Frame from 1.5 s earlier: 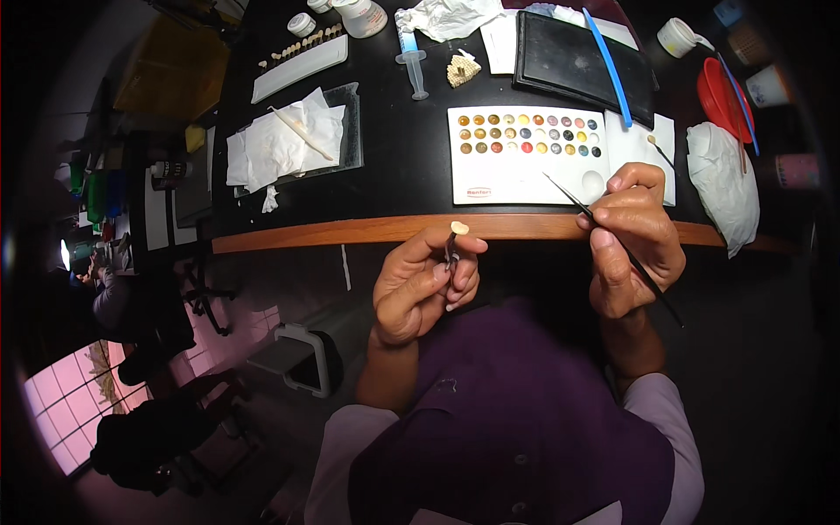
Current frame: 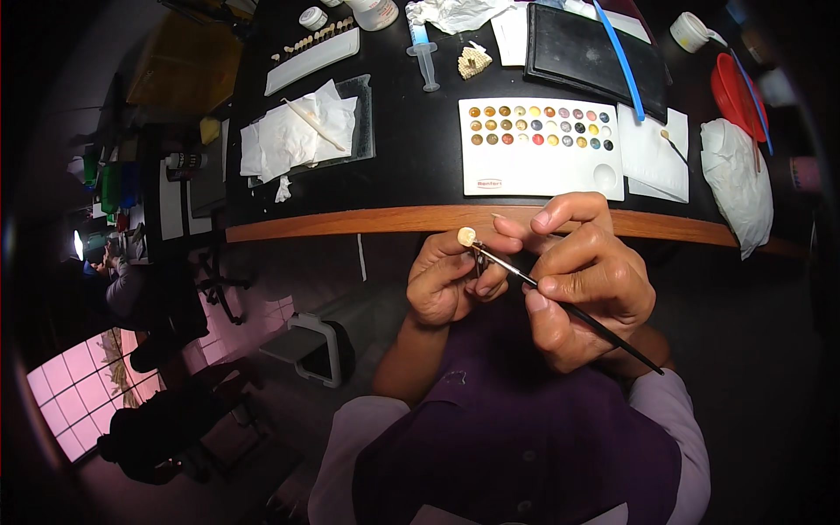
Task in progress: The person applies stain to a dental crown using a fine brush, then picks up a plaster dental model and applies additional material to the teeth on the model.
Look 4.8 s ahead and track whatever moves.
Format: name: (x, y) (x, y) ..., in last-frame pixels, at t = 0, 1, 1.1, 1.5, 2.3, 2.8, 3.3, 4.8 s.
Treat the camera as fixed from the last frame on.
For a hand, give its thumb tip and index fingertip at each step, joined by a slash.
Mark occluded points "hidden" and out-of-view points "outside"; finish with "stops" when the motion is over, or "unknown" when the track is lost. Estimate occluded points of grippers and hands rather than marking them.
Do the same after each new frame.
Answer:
fine black paintbrush: (567, 306) (590, 299) (592, 296) (593, 295) (714, 147) (676, 105) (661, 98) (620, 143)
curved metal tweezers: (478, 260) (478, 268) (478, 272) (477, 273) (418, 243) (416, 247) (414, 251) hidden
small ivory dental crown: (467, 236) (481, 252) (482, 256) (481, 258) (422, 217) (427, 217) (431, 217) (447, 202)
black rectangular palette lid: (596, 59) (596, 59) (596, 59) (596, 59) (596, 59) (596, 53) (592, 54) (527, 158)
blue-handled tool: (622, 59) (622, 59) (622, 59) (622, 59) (622, 59) (620, 50) (613, 55) (548, 133)
left hand: (456, 256)/(510, 238) (460, 264)/(508, 238) (459, 267)/(507, 241) (459, 267)/(508, 243) (401, 247)/(434, 198) (393, 260)/(423, 213) (400, 258)/(434, 211) (403, 249)/(438, 205)
right hand: (532, 287)/(547, 286) (561, 295)/(569, 287) (562, 293)/(571, 285) (558, 293)/(567, 286) (682, 132)/(682, 124) (641, 113)/(642, 44) (636, 106)/(636, 46) (602, 191)/(584, 121)

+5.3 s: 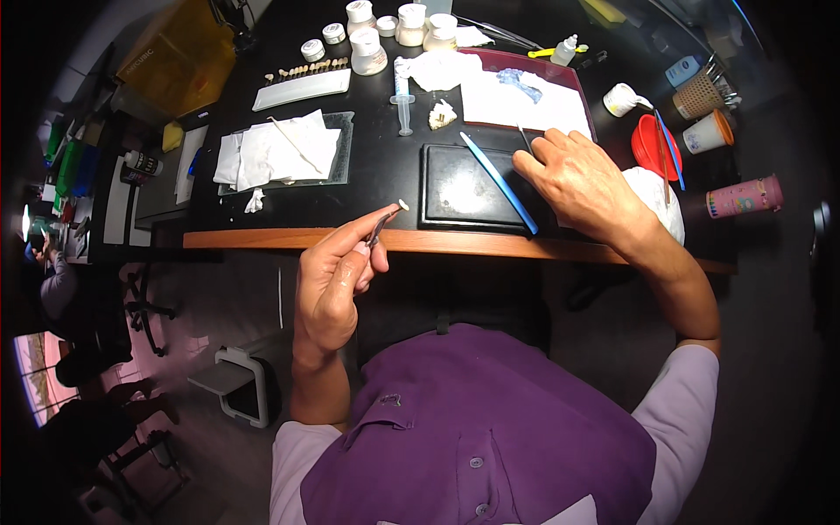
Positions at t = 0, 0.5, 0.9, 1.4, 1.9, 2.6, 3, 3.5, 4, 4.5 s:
fine black paintbrush: (538, 160) (511, 164) (509, 171) stops
curved metal tweezers: (375, 234) (372, 239) (372, 237) (372, 234) hidden hidden hidden (347, 115) (399, 75) (347, 115)
small ivory dental crown: (403, 205) (397, 212) (399, 210) (402, 207) (397, 201) (317, 223) (303, 208) (364, 86) (422, 51) (369, 88)
syringe with blue label: (403, 98) (403, 98) (403, 98) (403, 98) (403, 98) (388, 108) (431, 77) (579, 122) (620, 180) (584, 197)
small cream plaster model piece: (441, 115) (441, 115) (441, 115) (441, 115) (441, 115) (441, 115) (441, 115) (441, 115) (439, 116) (390, 156)
right hand: (543, 176)/(535, 168) (540, 187)/(530, 177) (533, 199)/(525, 187) (524, 197)/(523, 184) (521, 165)/(522, 157) (394, 154)/(392, 146) (458, 89)/(470, 68) (611, 183)/(598, 124) (629, 233)/(615, 179) (615, 251)/(580, 191)

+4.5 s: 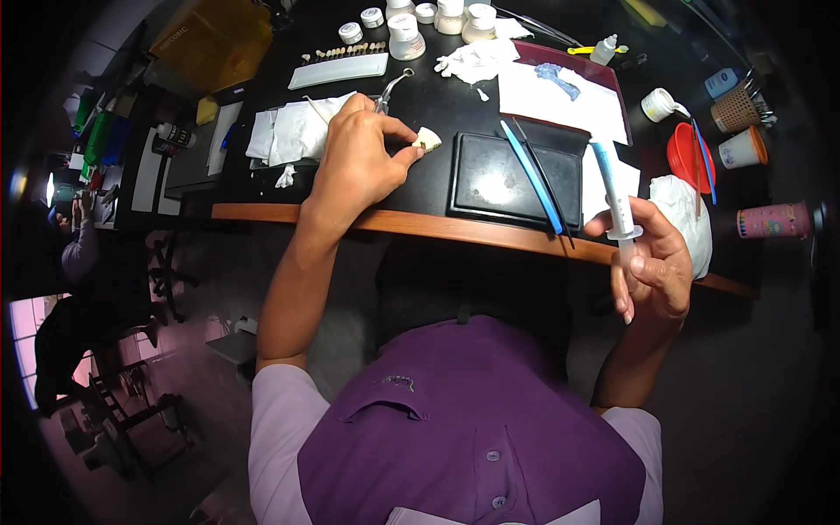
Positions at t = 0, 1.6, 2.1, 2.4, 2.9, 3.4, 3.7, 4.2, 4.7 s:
curved metal tweezers: (385, 97) (383, 125) (384, 124) (384, 124) (384, 125) (384, 125) (384, 125) (383, 124) (348, 114)
small ivory dental crown: (408, 72) (412, 95) (412, 94) (412, 95) (411, 95) (412, 94) (412, 95) (413, 96) (376, 80)
syringe with blue label: (616, 199) (454, 188) (455, 188) (455, 188) (457, 189) (457, 187) (457, 187) (472, 187) (636, 212)
small cream plaster model piece: (425, 140) (417, 166) stops
left hand: (415, 151)/(410, 131) (416, 175)/(407, 157) (417, 176)/(409, 158) (416, 176)/(410, 158) (415, 176)/(409, 158) (416, 176)/(409, 158) (416, 175)/(409, 157) (414, 175)/(408, 155) (384, 171)/(377, 152)
right hand: (641, 259)/(612, 194) (496, 199)/(478, 187) (495, 200)/(477, 186) (495, 200)/(478, 186) (497, 200)/(479, 188) (501, 195)/(477, 182) (498, 201)/(478, 187) (504, 199)/(492, 182) (639, 222)/(646, 204)

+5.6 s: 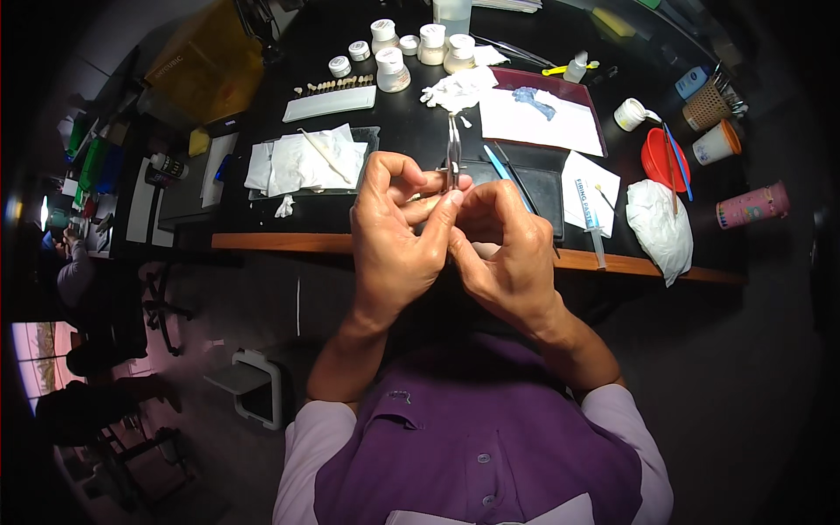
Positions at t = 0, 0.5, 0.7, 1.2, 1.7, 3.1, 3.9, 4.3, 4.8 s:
curved metal tweezers: (453, 164) (458, 205) (466, 207) (515, 196) (498, 219) (467, 231) stops
small ivory dental crown: (453, 112) (422, 153) (429, 156) (486, 152) (478, 187) (447, 212) (441, 218) stops
small cream plaster model piece: (405, 193) (405, 193) (405, 193) (408, 192) (414, 207) (431, 230) stops
left hand: (454, 194)/(422, 173) (388, 212)/(364, 159) (394, 206)/(386, 157) (409, 208)/(411, 170) (428, 225)/(418, 191) (450, 245)/(429, 216) (448, 246)/(425, 216) (451, 246)/(423, 215) (456, 245)/(424, 221)
right hand: (450, 225)/(466, 201) (477, 235)/(480, 212) (481, 237)/(483, 215) (524, 226)/(513, 207) (511, 241)/(492, 240) (474, 248)/(468, 252) (469, 250)/(467, 252) (469, 251)/(468, 250) (472, 248)/(469, 236)

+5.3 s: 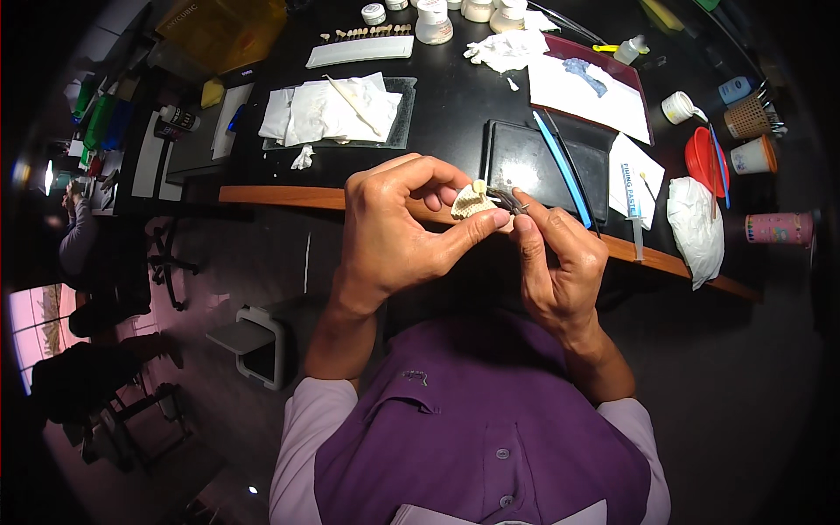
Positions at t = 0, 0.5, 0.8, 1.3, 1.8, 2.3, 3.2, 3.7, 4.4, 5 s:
curved metal tweezers: (509, 202) (512, 202) (513, 200) (516, 198) (518, 198) (516, 196) (521, 198) (520, 198) (535, 206) (655, 208)
small ivory dental crown: (479, 186) (482, 186) (484, 184) (486, 185) (486, 181) (486, 182) (491, 180) (493, 180) (487, 176) (483, 92)
small cream plaster model piece: (470, 202) (472, 204) (473, 202) (476, 202) (475, 200) (475, 199) (478, 198) (479, 198) (475, 193) (475, 100)
left hand: (491, 215)/(466, 188) (496, 218)/(467, 189) (497, 217)/(471, 187) (499, 218)/(473, 187) (499, 217)/(473, 183) (498, 215)/(472, 183) (503, 213)/(473, 182) (507, 213)/(472, 180) (496, 205)/(471, 173) (484, 127)/(483, 96)
right hand: (520, 217)/(519, 192) (521, 214)/(523, 210) (522, 214)/(525, 213) (518, 213)/(527, 210) (524, 212)/(526, 206) (520, 213)/(524, 206) (524, 212)/(523, 201) (525, 214)/(526, 205) (544, 221)/(541, 216) (661, 228)/(664, 226)

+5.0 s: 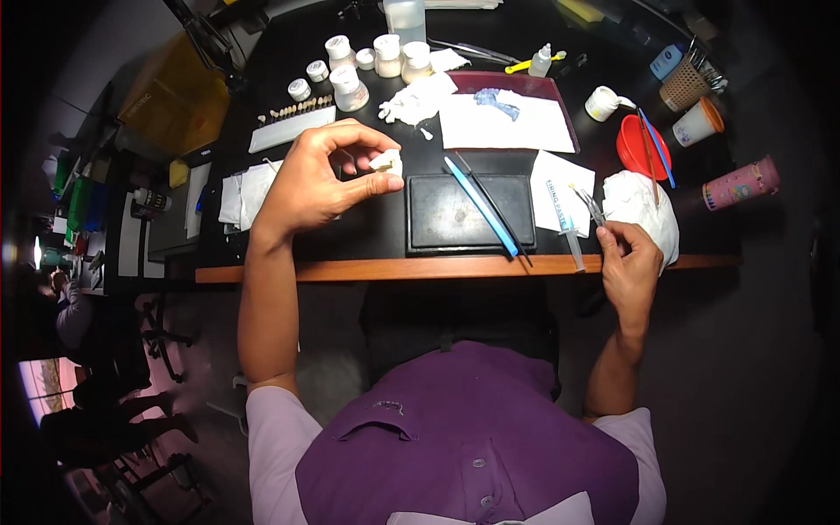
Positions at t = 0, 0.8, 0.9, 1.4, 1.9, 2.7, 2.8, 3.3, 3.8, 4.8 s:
fine black paintbrush: (496, 209) (496, 209) (496, 209) (492, 205) (500, 198) (510, 183) (517, 164) (539, 144) (520, 142) (482, 187)
small ivory dental crown: (391, 155) (404, 127) (401, 129) (407, 140) (409, 142) (407, 138) (405, 135) (403, 116) (407, 117) (418, 134)
small cream plaster model piece: (386, 164) (404, 144) (401, 146) (405, 153) (406, 155) (405, 151) (404, 147) (403, 126) (404, 129) (414, 147)
left hand: (397, 187)/(393, 157) (403, 179)/(417, 142) (398, 182)/(414, 142) (402, 193)/(418, 146) (407, 189)/(420, 146) (407, 182)/(418, 145) (407, 176)/(416, 142) (411, 147)/(412, 124) (413, 151)/(415, 122) (417, 173)/(426, 134)
right hand: (604, 230)/(608, 227) (573, 213)/(576, 211) (542, 211)/(545, 205) (508, 209)/(512, 204) (510, 204)/(513, 199) (517, 195)/(517, 176) (521, 182)/(517, 163) (499, 159)/(523, 127) (509, 146)/(488, 121) (452, 173)/(468, 168)

